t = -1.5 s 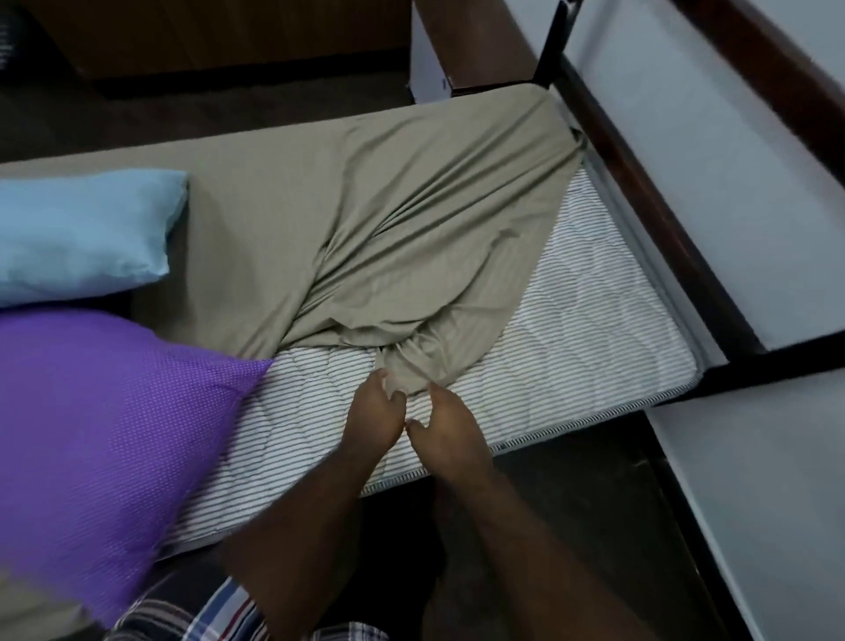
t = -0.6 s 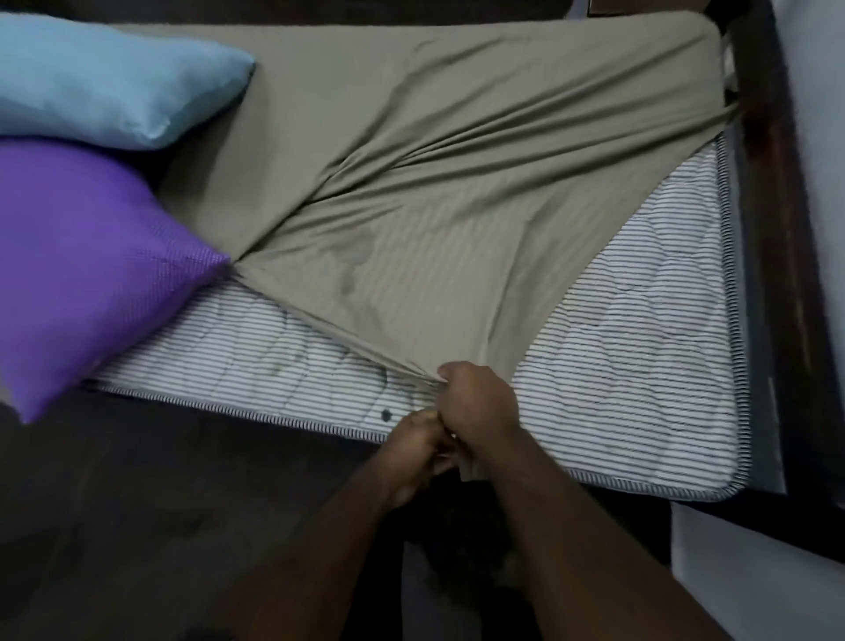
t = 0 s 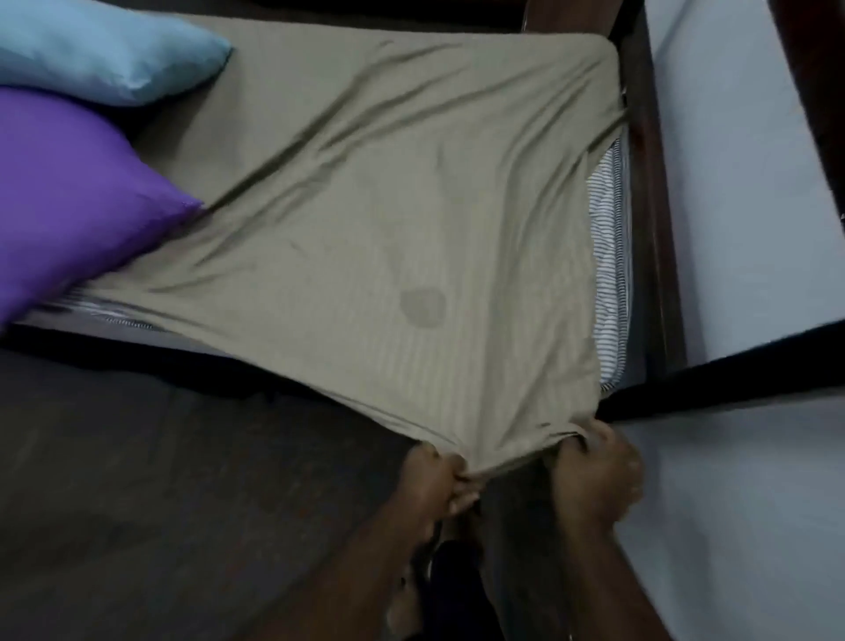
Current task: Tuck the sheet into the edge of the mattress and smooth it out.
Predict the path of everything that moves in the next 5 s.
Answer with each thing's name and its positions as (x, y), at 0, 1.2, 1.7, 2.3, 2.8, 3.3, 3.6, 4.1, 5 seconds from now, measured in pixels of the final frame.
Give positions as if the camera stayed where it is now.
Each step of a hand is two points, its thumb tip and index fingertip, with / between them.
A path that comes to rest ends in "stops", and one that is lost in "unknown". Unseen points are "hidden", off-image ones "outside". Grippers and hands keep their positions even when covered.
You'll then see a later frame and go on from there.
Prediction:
beige striped bed sheet: (383, 218) (370, 260) (420, 259) (457, 272) (465, 298) (440, 295) (440, 288) (444, 279) (402, 271)
left hand: (462, 469)/(461, 462) (481, 505)/(481, 531) (507, 397)/(505, 411) (524, 411)/(527, 415) (514, 412)/(520, 408) (489, 408)/(501, 411) (501, 397)/(523, 399) (497, 383)/(520, 376) (418, 395)/(436, 392)
right hand: (564, 441)/(576, 435) (550, 504)/(580, 497) (593, 410)/(596, 421) (621, 427)/(620, 426) (593, 426)/(584, 422) (592, 406)/(584, 390) (585, 408)/(585, 396) (587, 399)/(571, 384) (532, 397)/(507, 380)

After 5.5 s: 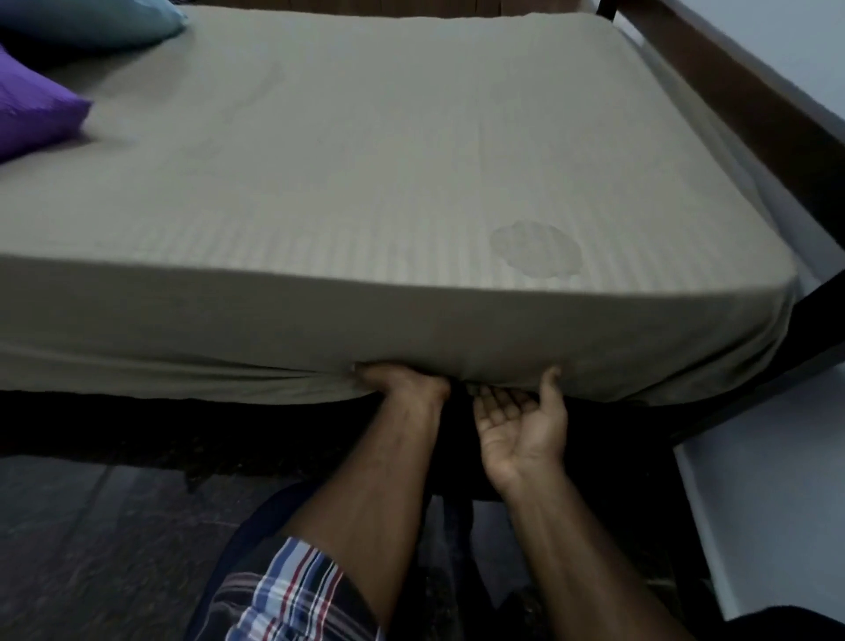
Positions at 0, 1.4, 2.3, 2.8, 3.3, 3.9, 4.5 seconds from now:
beige striped bed sheet: (370, 198) (228, 217) (146, 196) (102, 191) (52, 186) (41, 213) outside
left hand: (355, 339)/(399, 307) (172, 340)/(211, 327) outside/(24, 329) unknown
right hand: (547, 364)/(502, 369) (342, 321)/(332, 304) (111, 335)/(108, 347) unknown

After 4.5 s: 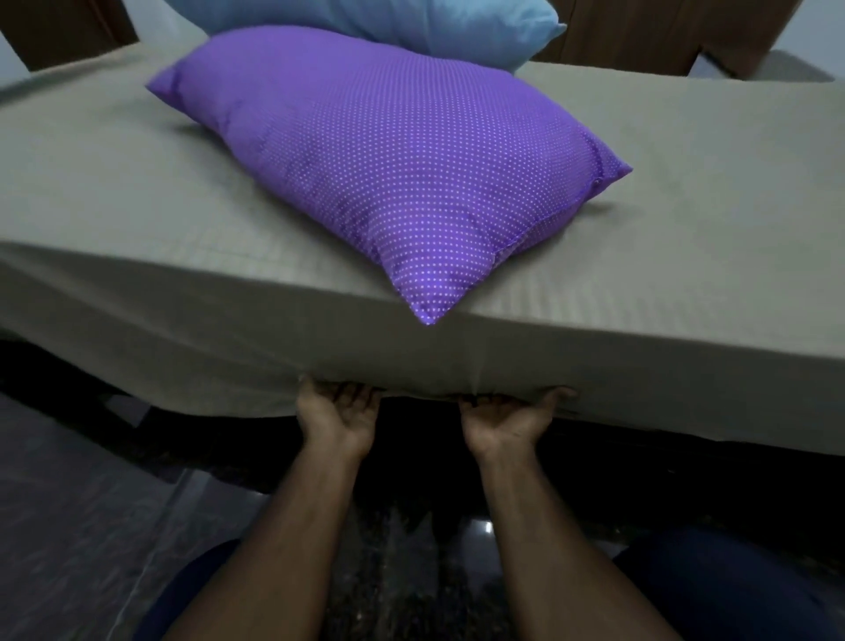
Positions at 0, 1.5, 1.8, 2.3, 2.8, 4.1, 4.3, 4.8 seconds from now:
beige striped bed sheet: (515, 291) (186, 240) (198, 233) (190, 230) (190, 226) (153, 212) (152, 222) (147, 215)
left hand: (312, 371)/(350, 365) (144, 329)/(188, 324) (153, 331)/(191, 334) (50, 329)/(44, 330) (63, 345)/(106, 357) outside outside/(8, 314) outside/(9, 283)
right hand: (568, 377)/(513, 349) (313, 361)/(290, 348) (309, 353)/(295, 324) (192, 340)/(180, 340) (226, 337)/(202, 324) (105, 334)/(109, 330) (88, 335)/(83, 330) (59, 324)/(69, 321)

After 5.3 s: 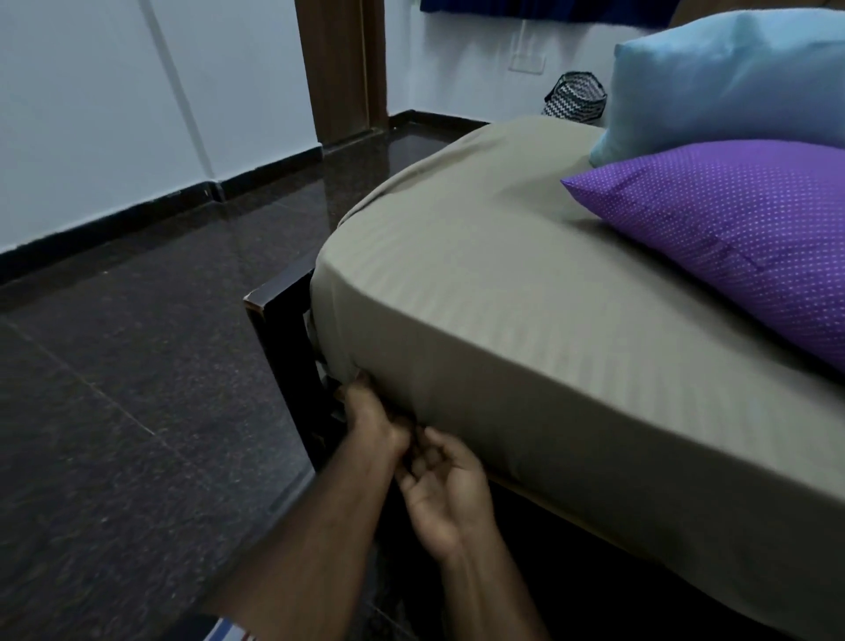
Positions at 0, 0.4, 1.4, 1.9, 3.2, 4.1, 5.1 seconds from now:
beige striped bed sheet: (581, 330) (563, 271) (525, 182) (501, 147) (522, 176) (550, 181) (549, 173)
left hand: (373, 363)/(392, 358) (331, 357)/(338, 347) (314, 255)/(302, 253) (296, 177)/(331, 202) (386, 161)/(410, 194) (426, 161)/(439, 190) (451, 151)/(466, 166)
right hand: (418, 435)/(419, 422) (371, 382)/(377, 367) (297, 252)/(320, 255) (292, 200)/(336, 228) (368, 212)/(375, 239) (409, 191)/(418, 210) (443, 167)/(448, 188)

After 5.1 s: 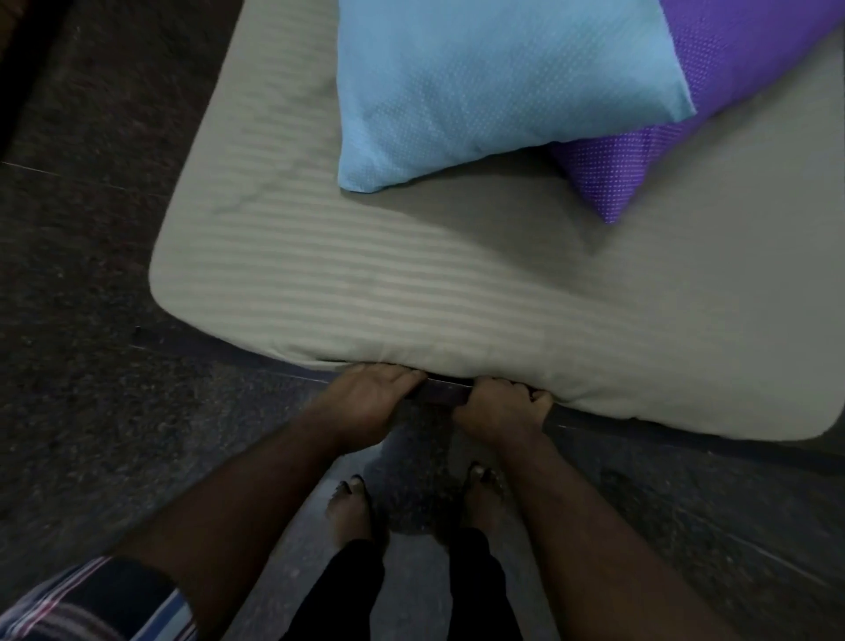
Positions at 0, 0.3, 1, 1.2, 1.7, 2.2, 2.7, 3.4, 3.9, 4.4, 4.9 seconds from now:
beige striped bed sheet: (488, 244) (483, 239) (427, 230) (420, 232) (395, 236) (351, 218) (344, 215) (278, 148) (308, 110) (313, 37) outside
left hand: (387, 413)/(416, 379) (262, 396)/(289, 353) (273, 346)/(279, 360) (206, 350)/(210, 343) (226, 351)/(229, 367) (154, 227)/(143, 235) (161, 234)/(142, 253) (196, 165)/(175, 165) (240, 48)/(221, 59) outside outside
right hand: (466, 407)/(477, 391) (418, 448)/(437, 407) (328, 382)/(351, 378) (338, 391)/(348, 368) (272, 384)/(288, 361) (157, 290)/(193, 274) (136, 269)/(140, 261) (149, 189)/(147, 197) (202, 139)/(179, 121) (241, 41)/(230, 29) outside

